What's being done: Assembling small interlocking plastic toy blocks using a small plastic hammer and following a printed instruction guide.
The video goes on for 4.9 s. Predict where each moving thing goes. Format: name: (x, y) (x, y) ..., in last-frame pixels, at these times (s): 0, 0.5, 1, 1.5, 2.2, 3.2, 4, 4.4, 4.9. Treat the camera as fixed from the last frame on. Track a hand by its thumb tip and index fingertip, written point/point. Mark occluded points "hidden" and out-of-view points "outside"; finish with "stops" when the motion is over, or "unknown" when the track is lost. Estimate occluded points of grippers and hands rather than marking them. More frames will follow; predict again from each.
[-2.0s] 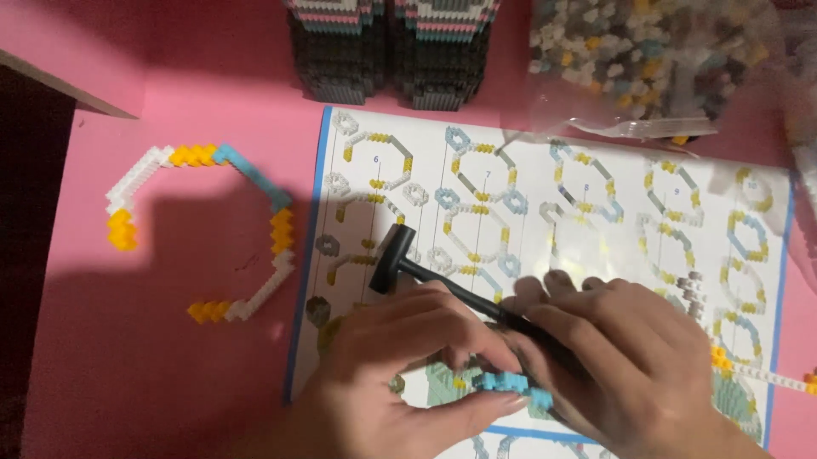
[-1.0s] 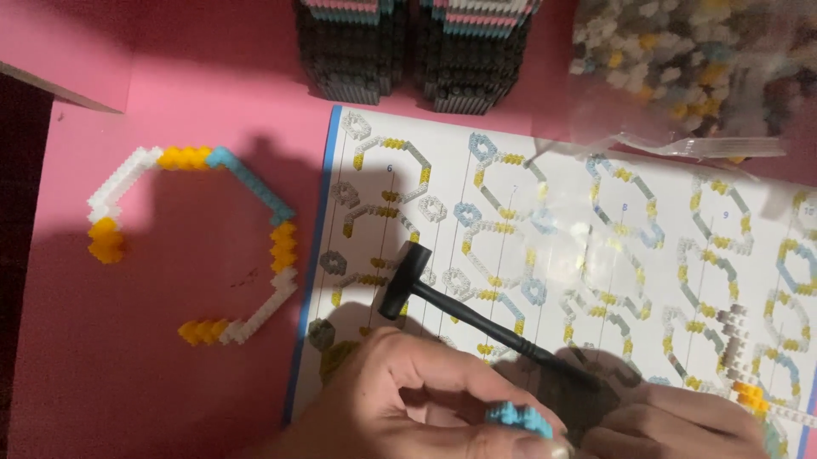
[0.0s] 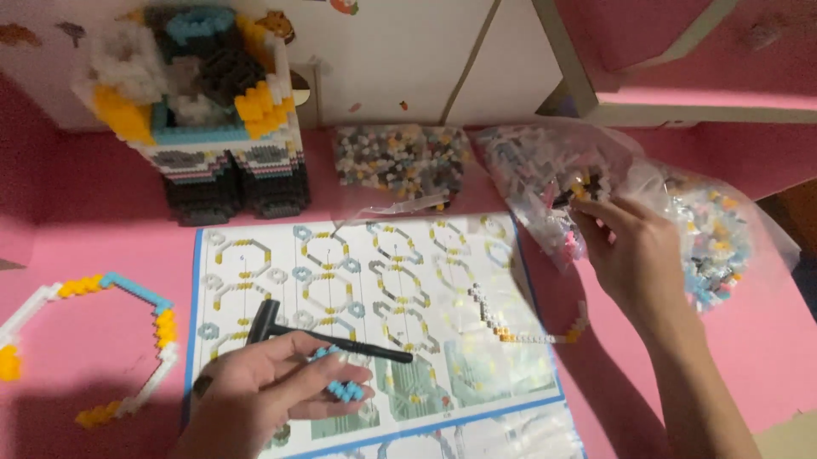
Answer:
curved light blue block assembly: (334, 375) (340, 381) (336, 374) (325, 359) (325, 348) (321, 348) (318, 354) stops
small light blue block: hidden hidden hidden (421, 374) (381, 353) (386, 344) (383, 336) (379, 339) (362, 349)
left hand: (336, 359)/(332, 368) (338, 365)/(347, 368) (332, 363)/(346, 360) (326, 352)/(343, 346) (320, 342)/(342, 336) (317, 342)/(338, 337) (307, 353)/(329, 340) (309, 357)/(325, 343) (313, 356)/(335, 349)
right hand: (577, 215)/(573, 209) (549, 199)/(559, 203) (584, 204)/(584, 200) (425, 364)/(424, 366) (381, 346)/(380, 345) (388, 346)/(388, 344) (392, 336)/(389, 340) (392, 335)/(385, 337) (375, 343)/(368, 352)

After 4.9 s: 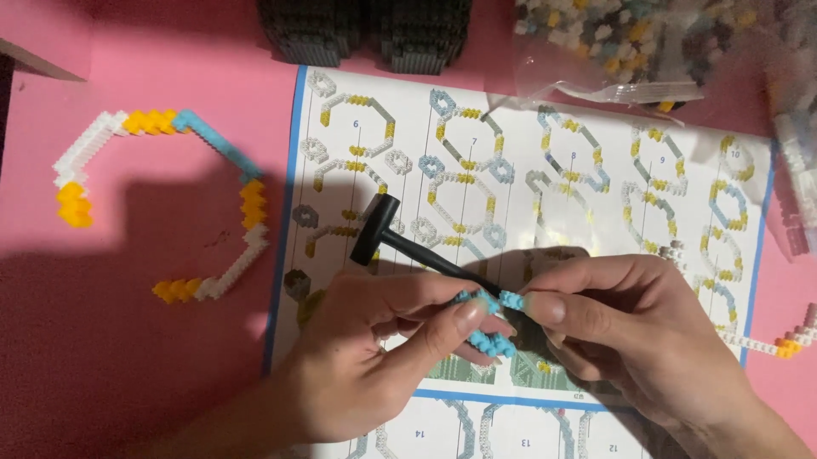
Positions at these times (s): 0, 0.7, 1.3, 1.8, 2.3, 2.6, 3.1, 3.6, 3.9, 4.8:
curved light blue block assembly: (484, 323) (480, 323) (479, 325) (478, 329) (477, 334) (476, 339) (480, 341) stops
small light blue block: (512, 301) (501, 300) (500, 299) (495, 303) (494, 309) stops
left hand: (474, 319)/(499, 311) (470, 313)/(499, 315) (470, 316)/(500, 318) (472, 321)/(498, 327) (479, 336)/(491, 337) (474, 337)/(493, 334) (477, 335)/(499, 320) (477, 338)/(494, 324) (475, 342)/(488, 321) (476, 332)/(501, 324)
right hand: (536, 302)/(519, 308) (525, 305)/(513, 312) (522, 305)/(513, 308) (513, 312)/(506, 317) (511, 318)/(503, 318) (508, 321)/(504, 328) (513, 327)/(504, 327) (507, 322)/(506, 337) (502, 321)/(502, 343) (510, 324)/(505, 342)

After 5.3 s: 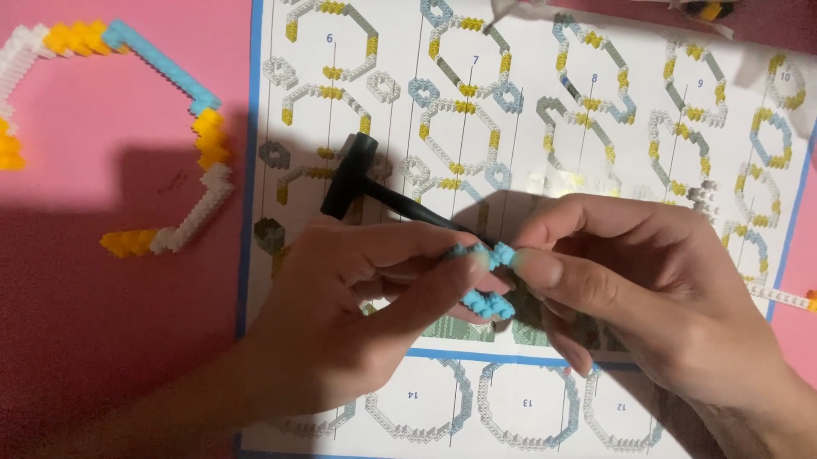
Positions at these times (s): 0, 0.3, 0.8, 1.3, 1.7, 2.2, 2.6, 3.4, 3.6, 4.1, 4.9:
small black plastic hammer: (416, 212) (416, 212) (416, 212) (416, 212) (416, 212) (416, 212) (416, 212) (427, 210) (478, 185) (639, 181) (558, 217)
curved light blue block assembly: (477, 286) (476, 285) (475, 284) (474, 283) (472, 284) (471, 282) (475, 270) (507, 293) (483, 301) (452, 245) (443, 241)
small light blue block: (504, 254) (502, 253) (501, 253) (500, 253) (494, 256) (490, 256) (490, 255) (539, 280) hidden hidden hidden
left hand: (468, 274)/(498, 267) (466, 271)/(499, 277) (462, 268)/(498, 278) (464, 274)/(500, 257) (466, 284)/(492, 255) (471, 287)/(492, 253) (477, 297)/(490, 246) (474, 270)/(503, 253) (498, 274)/(502, 248) (446, 195)/(441, 176) (424, 190)/(415, 163)
right hand: (522, 264)/(512, 281) (519, 261)/(507, 287) (516, 258)/(503, 289) (514, 258)/(506, 287) (509, 259)/(502, 284) (502, 261)/(497, 286) (503, 262)/(502, 274) (509, 275)/(506, 210) (573, 205)/(578, 164) (768, 140)/outside (686, 146)/(734, 265)

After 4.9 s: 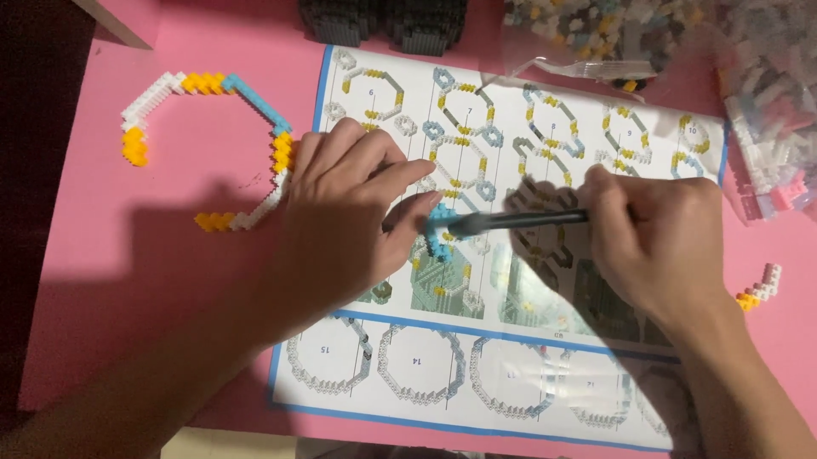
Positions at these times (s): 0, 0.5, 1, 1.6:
small black plastic hammer: (523, 219) (563, 198) (576, 188) (455, 186)
curved light blue block assembly: (442, 231) (447, 228) (447, 229) (496, 307)
left hand: (429, 195)/(425, 174) (425, 195)/(425, 179) (436, 203)/(429, 181) (502, 325)/(484, 284)
right hand: (605, 172)/(642, 250) (614, 161)/(637, 244) (639, 145)/(650, 225) (502, 206)/(509, 192)

